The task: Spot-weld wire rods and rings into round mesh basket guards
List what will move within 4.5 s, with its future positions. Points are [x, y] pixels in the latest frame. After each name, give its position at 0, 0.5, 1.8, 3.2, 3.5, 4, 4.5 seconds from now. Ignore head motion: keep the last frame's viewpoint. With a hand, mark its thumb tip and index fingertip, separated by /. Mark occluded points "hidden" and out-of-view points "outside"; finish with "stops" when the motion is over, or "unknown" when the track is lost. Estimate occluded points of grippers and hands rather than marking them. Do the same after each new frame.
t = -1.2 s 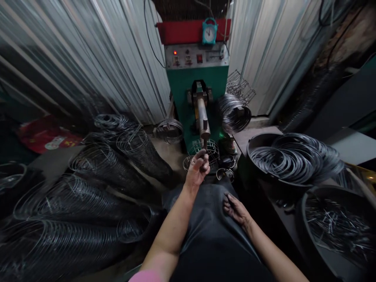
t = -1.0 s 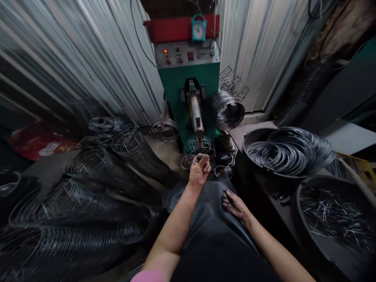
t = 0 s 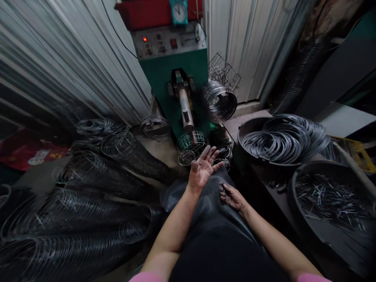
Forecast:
left hand: [194, 160]/[211, 147] [193, 158]/[209, 149] [223, 161]/[221, 148] [217, 162]/[207, 149] [219, 166]/[211, 153] [216, 167]/[215, 158] [210, 173]/[212, 160]
right hand: [223, 185]/[221, 184] [223, 188]/[221, 186] [251, 161]/[253, 155] [215, 174]/[213, 172] [221, 170]/[220, 169] [218, 172]/[214, 170] [211, 179]/[212, 174]

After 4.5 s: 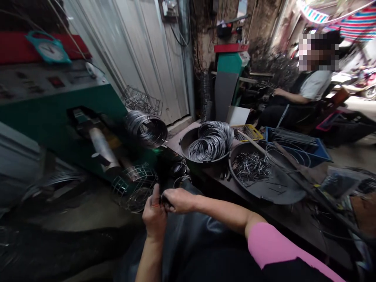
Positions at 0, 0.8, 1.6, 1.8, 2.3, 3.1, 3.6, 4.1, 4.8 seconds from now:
left hand: [160, 202]/[156, 188] [155, 186]/[156, 195] [162, 191]/[157, 190] [161, 195]/[160, 189] [171, 192]/[169, 195] [134, 235]/[123, 235] [149, 229]/[119, 226] [118, 224]/[121, 209] [91, 224]/[119, 199]
right hand: [163, 208]/[162, 201] [162, 195]/[158, 195] [166, 195]/[165, 195] [169, 196]/[167, 194] [177, 192]/[176, 192] [176, 200]/[176, 197] [188, 172]/[185, 172] [192, 165]/[192, 162] [189, 188]/[189, 187]

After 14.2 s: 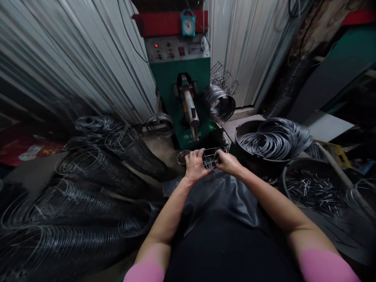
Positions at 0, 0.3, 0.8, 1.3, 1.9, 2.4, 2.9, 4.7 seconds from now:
round wire mesh basket: [209, 160] [209, 162] [204, 160] [199, 156] [196, 150] [196, 151] [196, 146] [195, 155]
left hand: [213, 170]/[204, 149] [211, 169]/[203, 149] [206, 167]/[202, 154] [200, 163]/[197, 149] [198, 153]/[194, 141] [198, 151]/[194, 140] [195, 146]/[191, 136] [194, 163]/[181, 148]
right hand: [218, 165]/[215, 158] [214, 165]/[209, 163] [211, 165]/[206, 161] [204, 159]/[201, 159] [199, 149]/[197, 150] [202, 148]/[197, 147] [210, 150]/[213, 149] [217, 170]/[216, 167]

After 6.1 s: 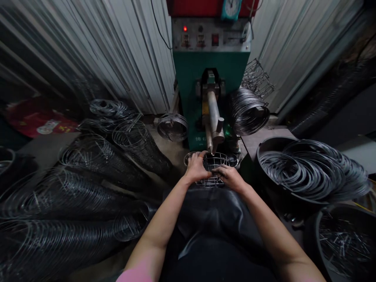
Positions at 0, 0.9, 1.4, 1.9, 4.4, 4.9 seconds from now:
round wire mesh basket: [212, 170] [210, 161] [213, 168] [213, 167] [206, 213] [209, 226]
left hand: [212, 173]/[208, 153] [211, 158]/[203, 141] [213, 169]/[205, 148] unknown
right hand: [218, 174]/[210, 172] [228, 176]/[225, 172] [237, 199]/[233, 196] [232, 158]/[229, 156] [232, 209]/[229, 208] unknown

